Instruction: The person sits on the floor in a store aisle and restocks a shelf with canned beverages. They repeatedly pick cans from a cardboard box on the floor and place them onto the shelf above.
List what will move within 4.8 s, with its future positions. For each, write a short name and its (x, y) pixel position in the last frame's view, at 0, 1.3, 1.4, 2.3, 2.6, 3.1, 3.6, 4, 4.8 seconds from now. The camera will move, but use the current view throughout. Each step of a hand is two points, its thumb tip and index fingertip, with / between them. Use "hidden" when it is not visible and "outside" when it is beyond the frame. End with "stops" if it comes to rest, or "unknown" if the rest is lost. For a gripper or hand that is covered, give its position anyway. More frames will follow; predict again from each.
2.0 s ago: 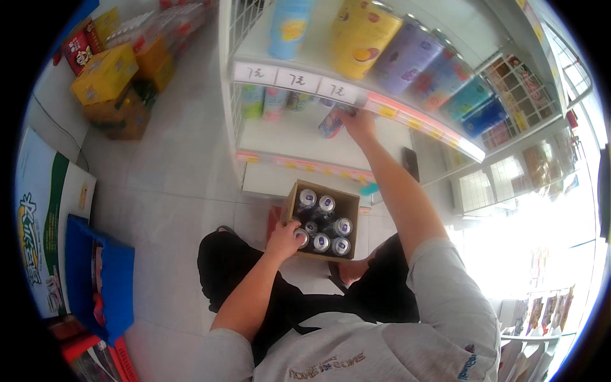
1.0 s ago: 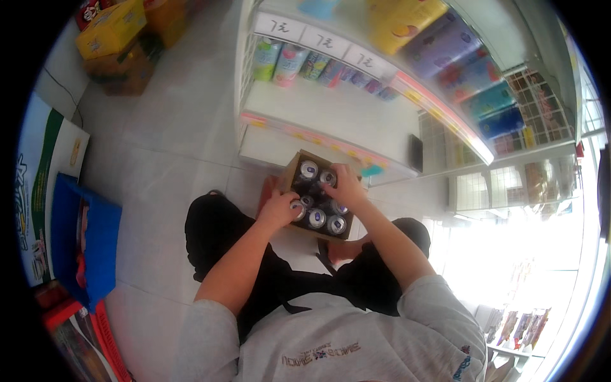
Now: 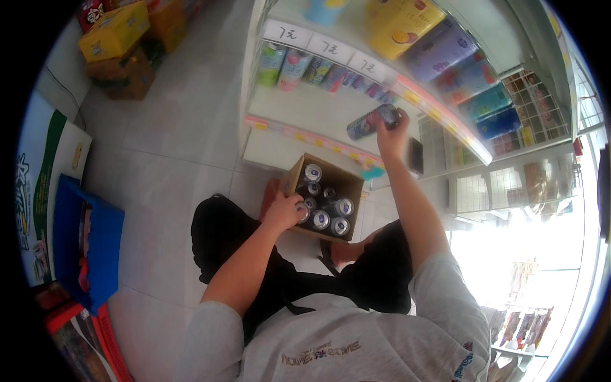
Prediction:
green and blue drink can: (370, 122) (352, 86) stops
blue and green drink can: (343, 207) (342, 208) (341, 207) (373, 157) (383, 114) (369, 96) stops
blue drink can: (340, 226) (340, 226) (340, 226) (340, 226) (340, 226) (340, 226) (340, 226) (339, 225) (396, 131)
right hand: (376, 116)/(397, 109) (339, 194)/(344, 184) (339, 200)/(344, 189) (376, 152)/(393, 140) (386, 109)/(399, 102) (375, 78)/(379, 69) (337, 197)/(338, 188) (337, 236)/(330, 216) (397, 127)/(410, 120)

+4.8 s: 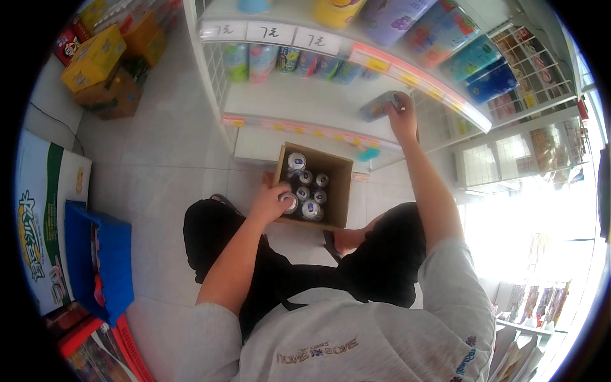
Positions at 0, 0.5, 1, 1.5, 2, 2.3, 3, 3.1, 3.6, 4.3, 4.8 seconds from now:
blue drink can: (381, 106) (366, 81) (360, 76) stops
blue and pink drink can: (311, 209) (311, 209) (311, 209) (312, 204) (361, 141) (386, 98) (381, 86) stops
dark blue drink can: (296, 162) (296, 162) (296, 162) (296, 162) (296, 162) (296, 162) (296, 162) (296, 162) (294, 162) (313, 121) (290, 62)
right hand: (385, 103)/(398, 93) (375, 69)/(383, 61) (320, 170)/(320, 165) (307, 217)/(304, 194) (380, 132)/(383, 124) (397, 89)/(407, 86) (385, 79)/(395, 74) (373, 99)/(387, 92) (291, 176)/(296, 153) (318, 119)/(339, 94) (289, 66)/(311, 50)

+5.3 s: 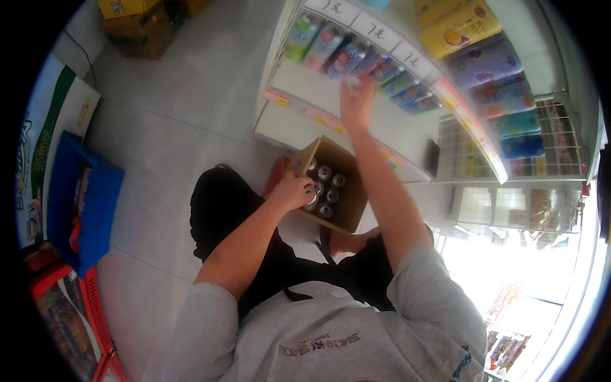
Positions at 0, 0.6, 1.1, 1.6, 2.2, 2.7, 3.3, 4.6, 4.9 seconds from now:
blue and orange drink can: (310, 196) (311, 193) (314, 191) (361, 148) (376, 74) (369, 72) stops
blue and red drink can: (318, 188) (318, 188) (318, 188) (318, 188) (318, 188) (318, 188) (313, 186) (388, 93) (393, 87)
left hand: (314, 195)/(311, 183) (308, 193)/(310, 176) (310, 181)/(307, 174) (310, 177)/(307, 171) (311, 188)/(311, 178) stops
right hand: (341, 84)/(358, 73) (309, 203)/(310, 175) (304, 203)/(312, 174) (358, 148)/(382, 134) (367, 74)/(395, 70) (352, 114)/(362, 111) (305, 194)/(319, 180) (387, 87)/(408, 86) (389, 79)/(410, 80)

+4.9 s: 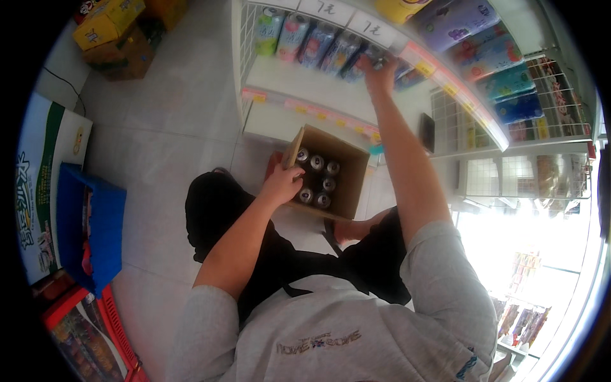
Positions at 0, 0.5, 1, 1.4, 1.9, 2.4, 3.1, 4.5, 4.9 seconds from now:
green patterned drink can: (317, 162) (313, 163) (308, 173) (312, 173) (318, 173) (381, 94) (383, 78) stops
red and blue drink can: (328, 184) (328, 184) (328, 184) (328, 184) (328, 184) (328, 184) (328, 184) (326, 173) (398, 117)
left hand: (300, 181)/(301, 172) (298, 183)/(299, 174) (298, 184)/(299, 175) (297, 183)/(299, 174) (298, 182)/(299, 173) (300, 181)/(300, 171) (289, 182)/(289, 172) (219, 222)/(230, 207) (217, 224)/(228, 210)
right hand: (362, 56)/(386, 54) (308, 167)/(314, 156) (305, 183)/(312, 167) (311, 179)/(309, 170) (320, 184)/(318, 159) (387, 96)/(404, 82) (363, 97)/(382, 89) (326, 180)/(326, 159) (392, 115)/(407, 98)

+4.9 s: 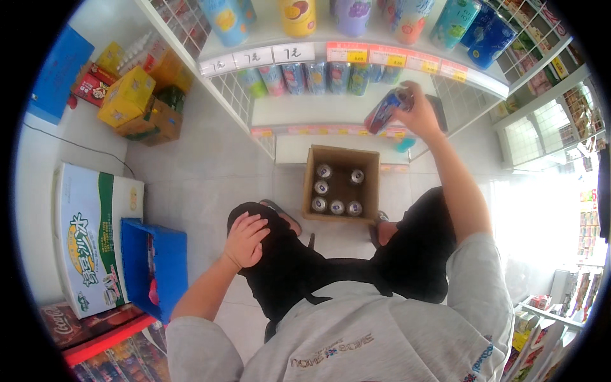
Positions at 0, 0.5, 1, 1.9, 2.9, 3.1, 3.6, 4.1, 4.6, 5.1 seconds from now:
red and blue drink can: (388, 110) (379, 81) stops
purple and blue drink can: (357, 177) (357, 177) (357, 177) hidden (410, 92) (405, 89) (397, 84) stops
blue patterned drink can: (337, 207) (337, 207) (337, 207) (337, 207) (337, 207) (337, 207) (337, 207) (337, 207) (341, 197) (345, 186)
right hand: (391, 109)/(402, 87) (378, 75)/(383, 62) (361, 153)/(362, 142) (340, 191)/(341, 187) (405, 87)/(421, 77) (401, 82)/(418, 75) (401, 74)/(412, 70) (334, 186)/(337, 181) (336, 217)/(343, 206) (355, 189)/(351, 173)

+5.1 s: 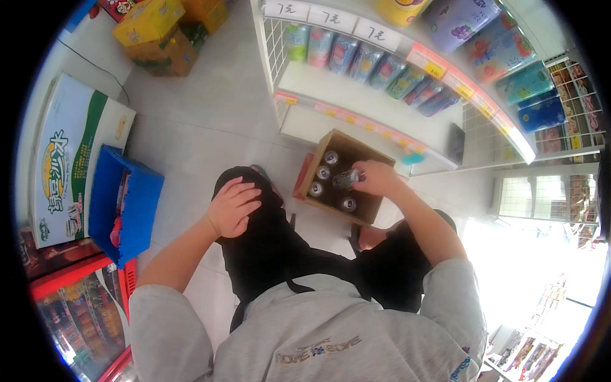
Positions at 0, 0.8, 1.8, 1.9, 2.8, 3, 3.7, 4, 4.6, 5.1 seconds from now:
blue patterned drink can: (347, 179) (441, 119) (439, 114) stops
pale blue and pink can: (348, 204) (348, 204) hidden hidden (344, 181) (352, 158) (320, 61) stops
right hand: (355, 185)/(355, 168) (444, 113)/(460, 114) (337, 209)/(340, 198) (333, 211)/(337, 200) (350, 189)/(343, 173) (360, 157)/(359, 138) (316, 59)/(322, 39) (315, 50)/(323, 34) (334, 112)/(343, 117) (320, 173)/(318, 165)

